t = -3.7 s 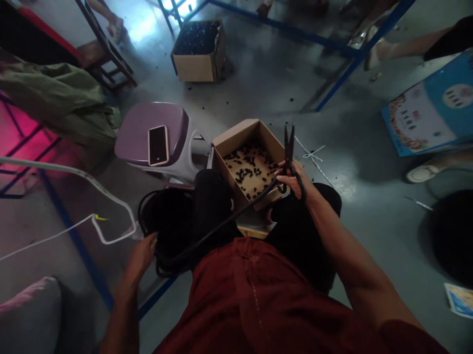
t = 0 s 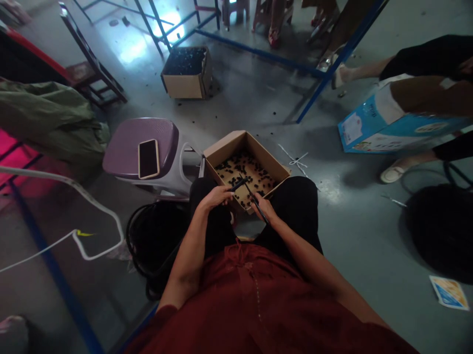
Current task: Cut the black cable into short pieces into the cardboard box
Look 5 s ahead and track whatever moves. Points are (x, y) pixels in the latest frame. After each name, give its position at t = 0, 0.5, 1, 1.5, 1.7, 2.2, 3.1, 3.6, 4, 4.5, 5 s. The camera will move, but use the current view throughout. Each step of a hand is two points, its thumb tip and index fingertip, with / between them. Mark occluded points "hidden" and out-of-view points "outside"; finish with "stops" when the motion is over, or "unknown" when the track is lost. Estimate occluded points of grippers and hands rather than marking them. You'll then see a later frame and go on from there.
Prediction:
black-handled scissors: (255, 201) (254, 198) (254, 199) (260, 193) (261, 185) (254, 179) (307, 131) (272, 140) (263, 170) (257, 168) (249, 189)
long black cable: (234, 188) (236, 187) (235, 184) (235, 183) (238, 189) (243, 195) (229, 215) (250, 180) (231, 176) (244, 186) (219, 173)
left hand: (235, 194)/(235, 196) (236, 191)/(239, 187) (236, 189)/(239, 186) (235, 188)/(238, 183) (241, 194)/(243, 189) (243, 204)/(245, 201) (161, 264)/(163, 251) (245, 190)/(247, 179) (230, 189)/(232, 175) (245, 197)/(249, 199) (220, 181)/(224, 179)
right hand: (252, 204)/(249, 199) (254, 204)/(251, 200) (254, 204)/(252, 201) (253, 198)/(255, 196) (252, 191)/(254, 188) (245, 186)/(249, 180) (290, 136)/(298, 132) (257, 150)/(263, 141) (256, 174)/(258, 172) (247, 182)/(247, 171) (243, 196)/(244, 195)

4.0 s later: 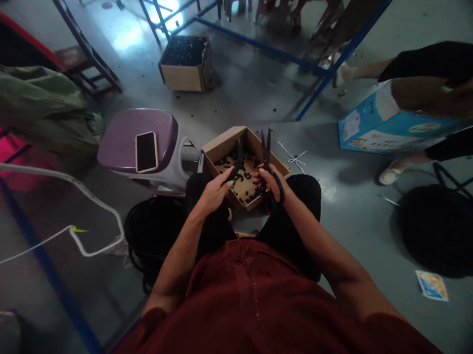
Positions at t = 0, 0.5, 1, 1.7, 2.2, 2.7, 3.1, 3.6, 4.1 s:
black-handled scissors: (266, 165) (262, 163) (251, 185) (252, 190) (253, 188) (255, 185) (259, 188) (259, 190) (261, 193)
long black cable: (234, 171) (247, 181) (221, 167) (229, 172) (220, 166) (242, 184) (239, 184) (238, 183) (237, 181)
left hand: (233, 184)/(235, 170) (249, 192)/(252, 195) (223, 176)/(226, 174) (226, 179)/(229, 177) (220, 174)/(223, 171) (237, 192)/(242, 183) (239, 190)/(241, 181) (233, 188)/(238, 182) (233, 185)/(236, 180)
right hand: (260, 169)/(261, 167) (251, 177)/(251, 166) (245, 192)/(246, 190) (248, 197)/(248, 195) (247, 193)/(248, 193) (250, 188)/(251, 193) (254, 192)/(254, 193) (253, 195)/(254, 197) (255, 202)/(255, 193)

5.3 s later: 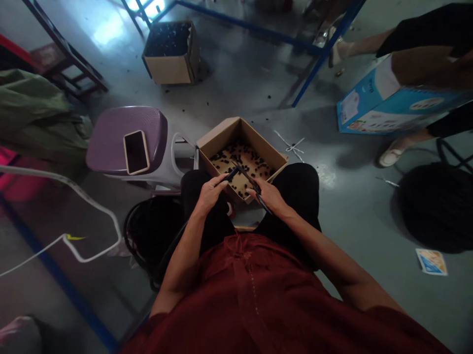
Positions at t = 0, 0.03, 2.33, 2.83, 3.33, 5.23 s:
black-handled scissors: (252, 184) (252, 184) (281, 138) (279, 138) (266, 149) (249, 191)
long black cable: (230, 177) (230, 177) (201, 241) (234, 275) (233, 197) (231, 178)
right hand: (248, 191)/(250, 184) (248, 191)/(249, 184) (271, 147)/(274, 141) (271, 152)/(274, 143) (255, 154)/(260, 150) (242, 199)/(243, 192)

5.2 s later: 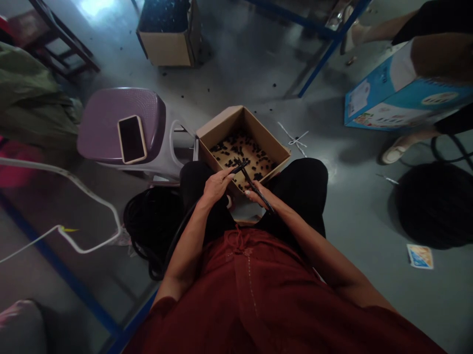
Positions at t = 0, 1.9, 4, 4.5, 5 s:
black-handled scissors: (252, 185) hidden (301, 133) (289, 146) (263, 162)
long black cable: (234, 171) (238, 167) (263, 207) (212, 228) (245, 183)

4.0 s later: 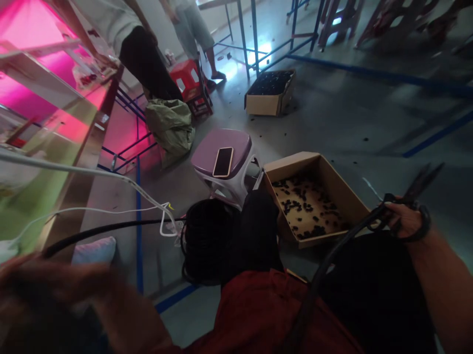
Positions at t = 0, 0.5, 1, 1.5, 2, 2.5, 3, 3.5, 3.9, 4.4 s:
black-handled scissors: (409, 200) (384, 209) (342, 214) (336, 220) (329, 229) (319, 234) stops
long black cable: (325, 265) (259, 256) (314, 227) (304, 224) (305, 195) (303, 205) (304, 209) (305, 209) (305, 211) (303, 213)
right hand: (381, 205)/(391, 201) (360, 213)/(368, 208) (318, 219)/(327, 213) (316, 220)/(325, 215) (318, 232)/(322, 226) (306, 238)/(311, 231) (306, 237)/(310, 230) (308, 235)/(310, 231) (313, 239)/(312, 231) (317, 242)/(315, 235)

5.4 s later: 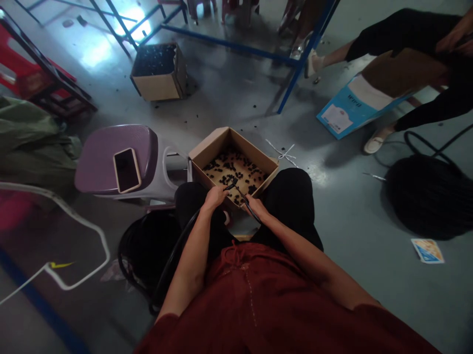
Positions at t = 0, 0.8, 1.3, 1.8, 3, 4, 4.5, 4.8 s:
black-handled scissors: (245, 201) (246, 183) (260, 166) (278, 145) (240, 202) (243, 203) (245, 202) (247, 201)
long black cable: (228, 188) (233, 192) (234, 188) (220, 228) (217, 187) (223, 190) (227, 187) (229, 188)
left hand: (229, 191)/(230, 191) (235, 195)/(237, 190) (209, 229)/(211, 224) unknown
right hand: (245, 205)/(243, 202) (239, 188)/(241, 187) unknown

